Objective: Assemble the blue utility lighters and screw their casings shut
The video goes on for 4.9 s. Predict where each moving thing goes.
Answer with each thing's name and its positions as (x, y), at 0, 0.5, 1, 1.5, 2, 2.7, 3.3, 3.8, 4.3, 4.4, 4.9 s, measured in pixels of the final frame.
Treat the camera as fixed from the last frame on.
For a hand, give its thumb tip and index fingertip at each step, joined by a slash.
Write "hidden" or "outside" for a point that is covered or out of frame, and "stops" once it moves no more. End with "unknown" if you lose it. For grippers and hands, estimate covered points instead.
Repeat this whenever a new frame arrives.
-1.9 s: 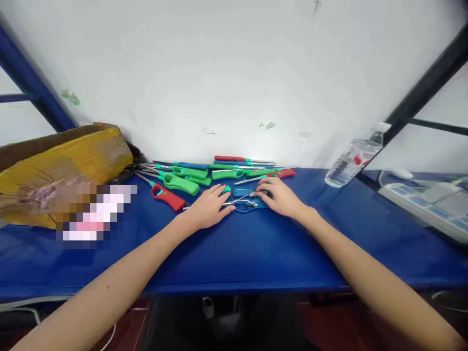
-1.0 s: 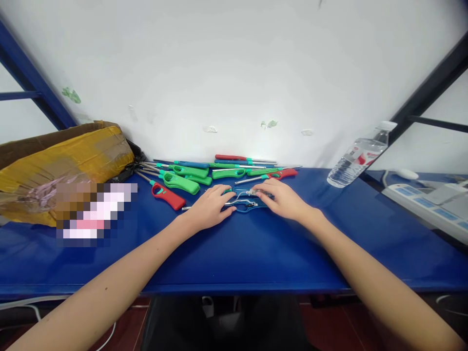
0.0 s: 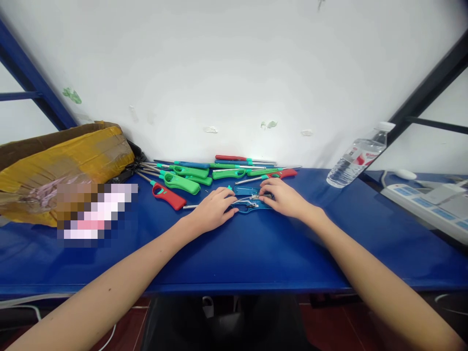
left hand: (238, 210)/(239, 203) (238, 211)/(239, 204) (237, 210)/(239, 204) (238, 210)/(239, 205) (239, 210)/(240, 204) (234, 203)/(230, 189) (232, 200)/(227, 197) (235, 204)/(235, 193) (235, 203)/(232, 194) stops
right hand: (260, 197)/(260, 199) (254, 206)/(254, 209) (256, 200)/(252, 201) (255, 203)/(247, 201) (254, 203)/(247, 202) (253, 205)/(248, 206) (255, 206)/(253, 205) (257, 201)/(256, 199) (270, 190)/(269, 188) (271, 189)/(269, 188) (275, 190)/(272, 188)

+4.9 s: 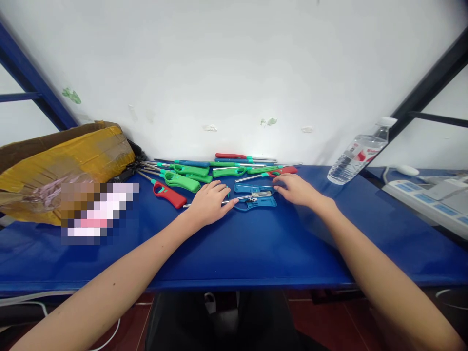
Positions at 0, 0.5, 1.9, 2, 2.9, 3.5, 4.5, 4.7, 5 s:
left hand: (237, 200)/(231, 193) (238, 200)/(233, 191) (240, 206)/(241, 200) (239, 205)/(241, 202) stops
right hand: (275, 187)/(272, 185) (272, 194)/(269, 186) (255, 201)/(254, 203) (255, 200)/(254, 204) (256, 196)/(255, 203) (256, 195)/(253, 198) (250, 205)/(245, 203) stops

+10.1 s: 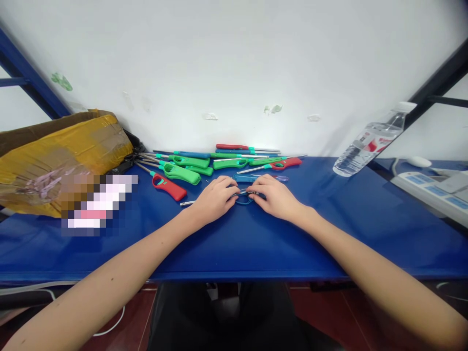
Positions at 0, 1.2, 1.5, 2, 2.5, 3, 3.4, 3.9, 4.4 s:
small teal lighter trigger: hidden hidden hidden (227, 183) (227, 181) (222, 182) (239, 183) (243, 184) (244, 187)
left hand: (238, 196)/(240, 196) (237, 196)/(241, 196) (237, 196)/(242, 196) (231, 186)/(234, 182) (228, 186)/(234, 180) (221, 183)/(227, 180) (243, 186)/(243, 180) (245, 185)/(237, 183) (243, 191)/(245, 183)
right hand: (250, 195)/(245, 193) (250, 195)/(244, 195) (251, 196)/(244, 194) (253, 196)/(249, 196) (252, 196)/(248, 196) (251, 197)/(248, 197) (252, 196)/(248, 195) (246, 196)/(247, 187) (252, 185)/(250, 187)

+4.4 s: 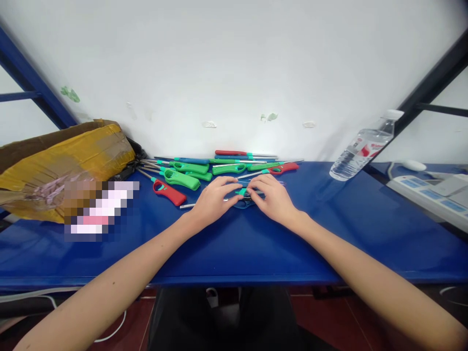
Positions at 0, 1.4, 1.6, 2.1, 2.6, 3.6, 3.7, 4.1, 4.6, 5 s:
left hand: (241, 196)/(243, 187) (243, 183)/(245, 188) (240, 194)/(239, 185) (235, 210)/(237, 197) (235, 208)/(238, 199) (238, 208)/(241, 199) (239, 207)/(241, 200) (241, 206)/(243, 200) stops
right hand: (250, 190)/(247, 192) (246, 194)/(235, 182) (247, 195)/(236, 184) (244, 201)/(235, 197) (244, 202)/(235, 200) (242, 205)/(236, 191) (244, 205)/(236, 192) (249, 203)/(236, 194) (249, 202)/(245, 201) (249, 201)/(243, 200)

